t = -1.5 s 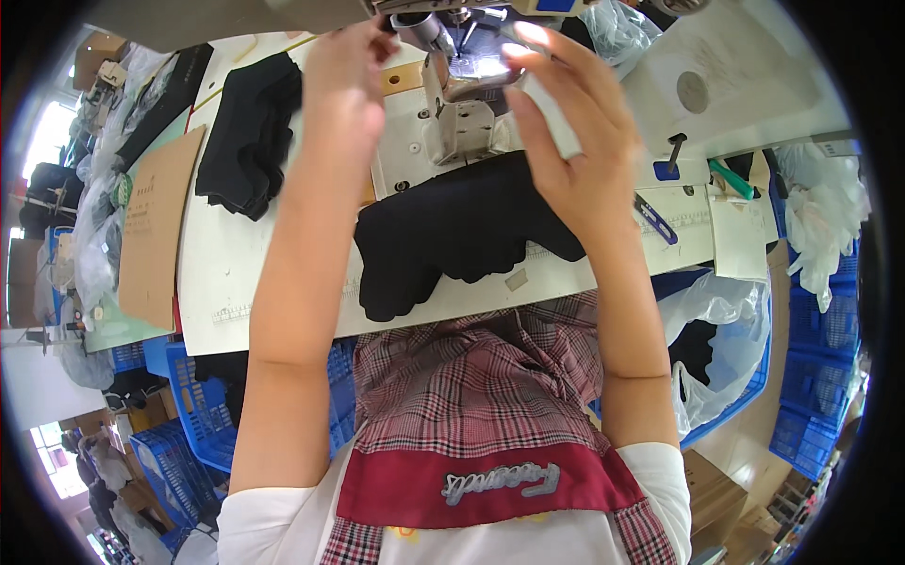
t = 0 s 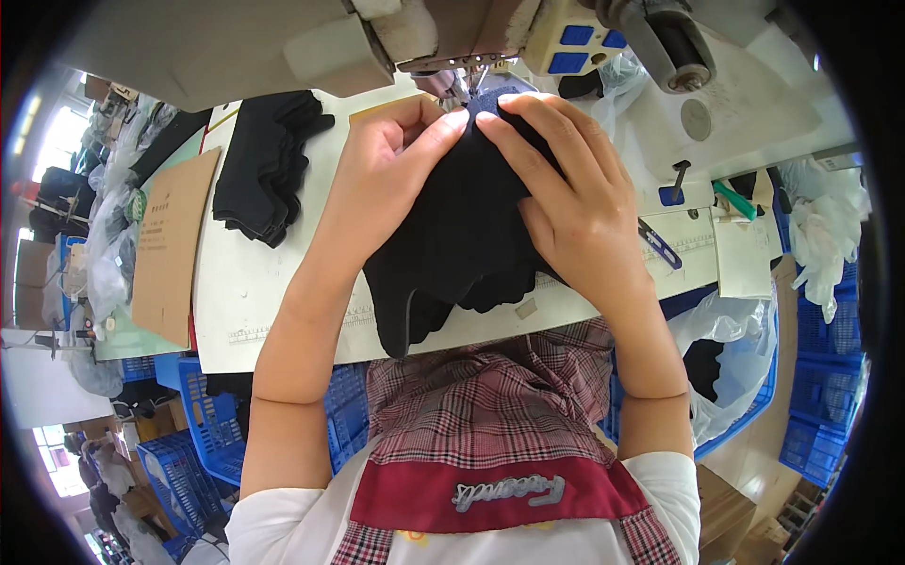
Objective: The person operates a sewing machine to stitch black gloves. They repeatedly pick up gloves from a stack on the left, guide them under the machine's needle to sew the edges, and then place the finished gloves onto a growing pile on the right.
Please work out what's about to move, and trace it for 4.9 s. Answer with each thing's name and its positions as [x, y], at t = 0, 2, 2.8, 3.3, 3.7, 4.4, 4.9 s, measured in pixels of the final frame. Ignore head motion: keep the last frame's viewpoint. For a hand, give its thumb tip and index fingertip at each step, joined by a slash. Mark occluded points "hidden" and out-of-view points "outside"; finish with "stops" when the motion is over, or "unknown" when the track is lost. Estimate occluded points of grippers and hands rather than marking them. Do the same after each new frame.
black scalloped fabric piece: [460, 212] [479, 204] [491, 135] [493, 104] [507, 93] [487, 86] [482, 86]
left hand: [458, 116]/[450, 146] [428, 140]/[436, 127] [417, 171]/[454, 129] [426, 144]/[451, 105] [434, 140]/[452, 105] [437, 120]/[440, 102] [426, 118]/[430, 97]
right hand: [531, 181]/[503, 124] [517, 198]/[490, 151] [536, 203]/[509, 162] [525, 158]/[502, 122] [513, 176]/[499, 142] [515, 115]/[510, 101] [516, 104]/[521, 102]

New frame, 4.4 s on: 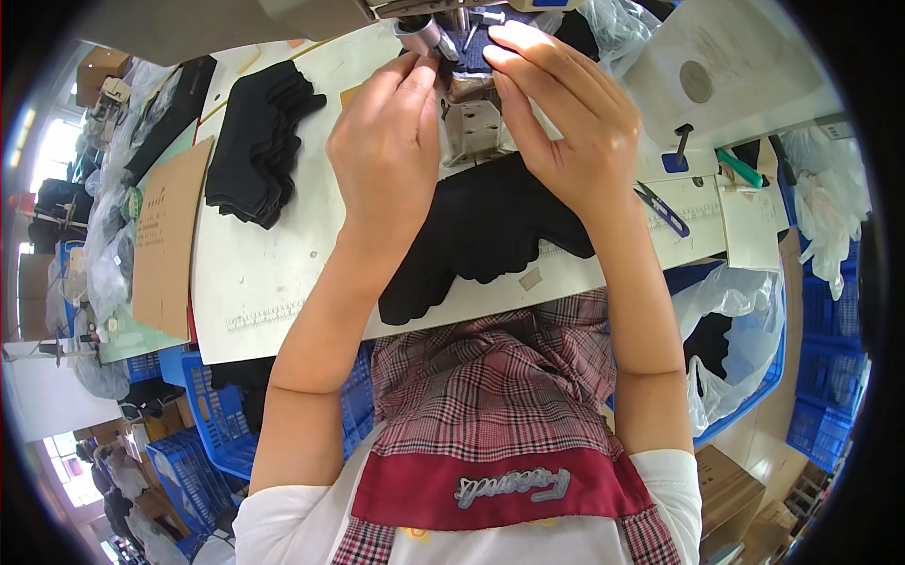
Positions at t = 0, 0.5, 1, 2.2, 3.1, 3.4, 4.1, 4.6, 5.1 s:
black scalloped fabric piece: [478, 48] [473, 50] [475, 43] [249, 138] stops
black scalloped fabric piece: [478, 226] [478, 226] [478, 226] [481, 195] [453, 170] [446, 169] [437, 173] [460, 162] [488, 163]
left hand: [428, 85]/[430, 66] [417, 84]/[420, 63] [397, 82]/[423, 103] [464, 150]/[452, 137] [442, 80]/[446, 106] [438, 73]/[448, 96] [430, 101]/[436, 101] [444, 97]/[448, 84] [390, 117]/[393, 94]
right hand: [508, 74]/[502, 59] [508, 62]/[514, 60] [501, 66]/[499, 52] [531, 139]/[522, 103] [518, 146]/[496, 83] [513, 138]/[485, 81] [512, 139]/[479, 87] [511, 152]/[483, 100] [524, 140]/[484, 95]

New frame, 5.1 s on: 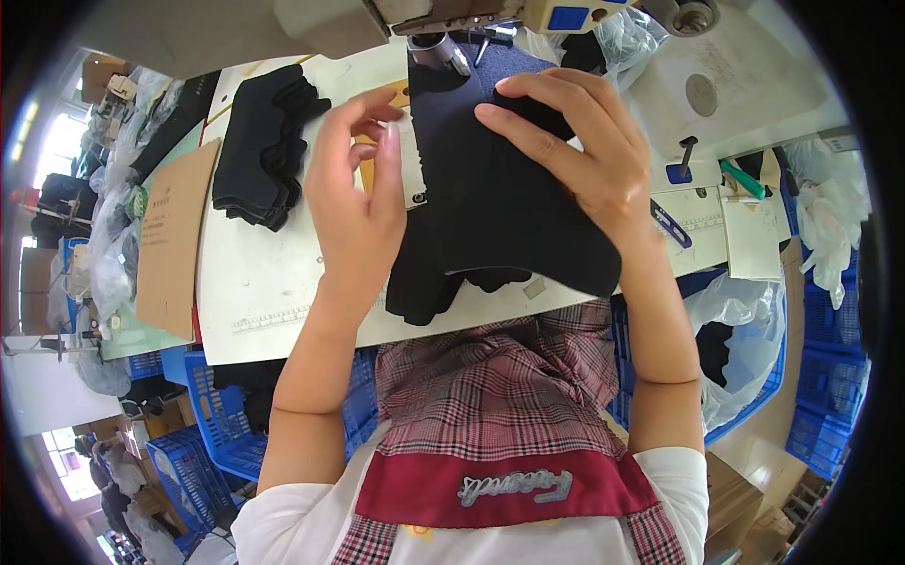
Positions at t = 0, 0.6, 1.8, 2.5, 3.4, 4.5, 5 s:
black scalloped fabric piece: [495, 177] [495, 125] [502, 56] [480, 62] [469, 54] [256, 144] [256, 144]
black scalloped fabric piece: [421, 282] [421, 282] [421, 282] [421, 282] [421, 282] [513, 222] [471, 188]
left hand: [399, 128]/[401, 106] [418, 158]/[448, 118] [438, 103]/[448, 84] [425, 84]/[427, 70] [386, 45]/[407, 56] [493, 185]/[485, 165] [465, 96]/[462, 128]
right hand: [530, 154]/[492, 110] [559, 197]/[522, 135] [520, 127]/[504, 91] [533, 90]/[509, 52] [538, 103]/[506, 63] [552, 190]/[548, 133] [547, 179]/[505, 110]

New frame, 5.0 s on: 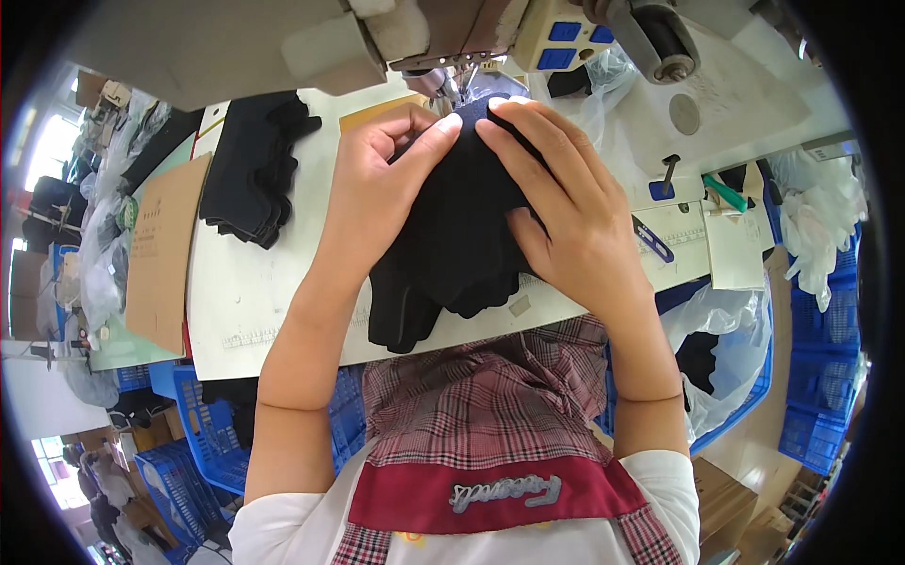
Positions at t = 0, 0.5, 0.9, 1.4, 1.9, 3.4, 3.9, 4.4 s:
black scalloped fabric piece: [460, 212] [447, 203] [433, 198] [428, 209] [449, 194] [478, 149] [477, 114] [494, 99]
left hand: [455, 120]/[452, 150] [442, 112]/[447, 133] [434, 113]/[441, 123] [433, 135]/[438, 132] [437, 114]/[448, 117] [404, 151]/[436, 115] [410, 132]/[434, 99] [421, 125]/[436, 101]
right hand: [533, 200]/[493, 135] [510, 166]/[490, 119] [504, 165]/[486, 117] [503, 175]/[480, 122] [512, 179]/[484, 129] [532, 194]/[485, 135] [524, 157]/[479, 115] [502, 164]/[485, 126]

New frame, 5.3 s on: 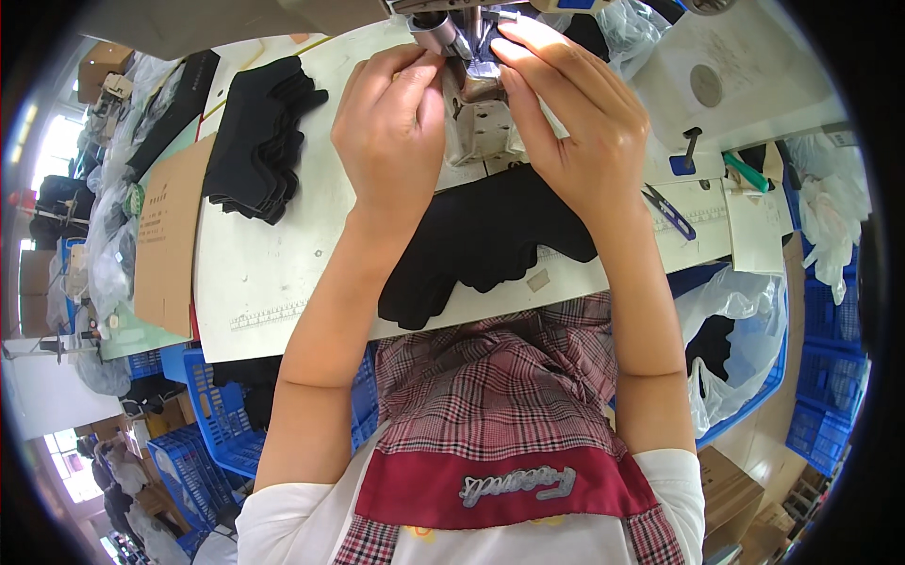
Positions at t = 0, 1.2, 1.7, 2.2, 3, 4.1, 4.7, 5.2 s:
black scalloped fabric piece: [485, 42] [350, 47] [249, 131] stops
black scalloped fabric piece: [481, 230] [481, 230] [469, 233] [482, 174] [459, 167] [460, 156] [489, 162] [500, 119]
left hand: [419, 82]/[432, 63] [296, 47]/[289, 38] [223, 115]/[205, 112] [471, 106]/[469, 123] [455, 71]/[459, 99] [436, 90]/[448, 98] [402, 116]/[418, 91] [426, 148]/[458, 105]
right hand: [514, 68]/[502, 47] [564, 161]/[581, 126] [540, 201]/[557, 166] [582, 154]/[543, 87] [529, 135]/[501, 77] [529, 139]/[496, 82] [526, 144]/[496, 96] [561, 195]/[543, 138]

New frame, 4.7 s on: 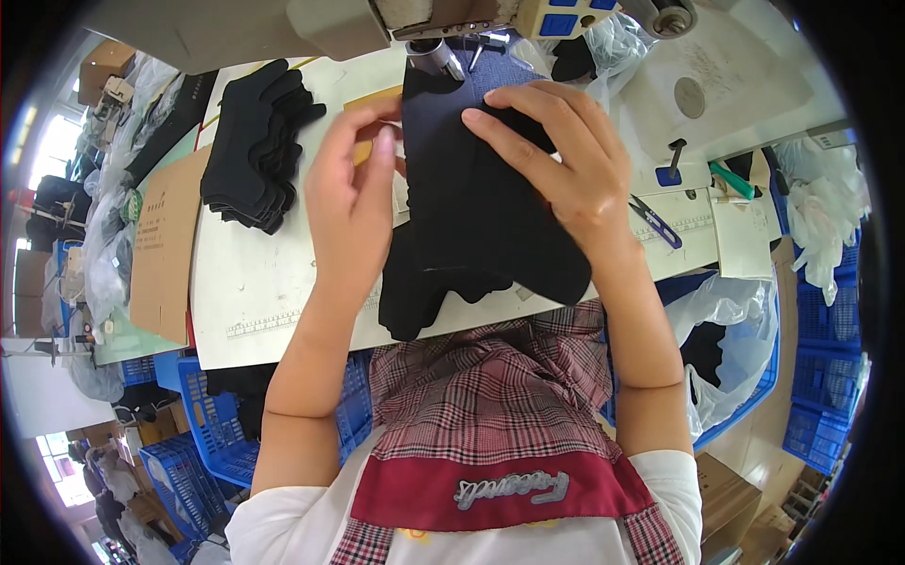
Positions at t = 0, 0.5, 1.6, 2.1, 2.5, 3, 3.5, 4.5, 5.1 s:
black scalloped fabric piece: [478, 177] [488, 135] [502, 71] [481, 70] [479, 62] [478, 65] [374, 59] [239, 146] [239, 146]
black scalloped fabric piece: [413, 294] [413, 294] [413, 294] [413, 294] [413, 294] [413, 294] [413, 294] [483, 214] [455, 187]
left hand: [397, 132]/[412, 108] [419, 163]/[449, 122] [433, 120]/[446, 86] [437, 104]/[437, 82] [427, 91]/[428, 74] [415, 125]/[415, 110] [314, 20]/[328, 12] [481, 163]/[477, 163] [453, 103]/[461, 115]
right hand: [514, 158]/[485, 113] [547, 207]/[529, 154] [514, 145]/[499, 109] [512, 103]/[508, 84] [516, 91]/[507, 73] [504, 79]/[504, 71] [529, 144]/[539, 101] [568, 153]/[548, 105] [521, 158]/[494, 101]

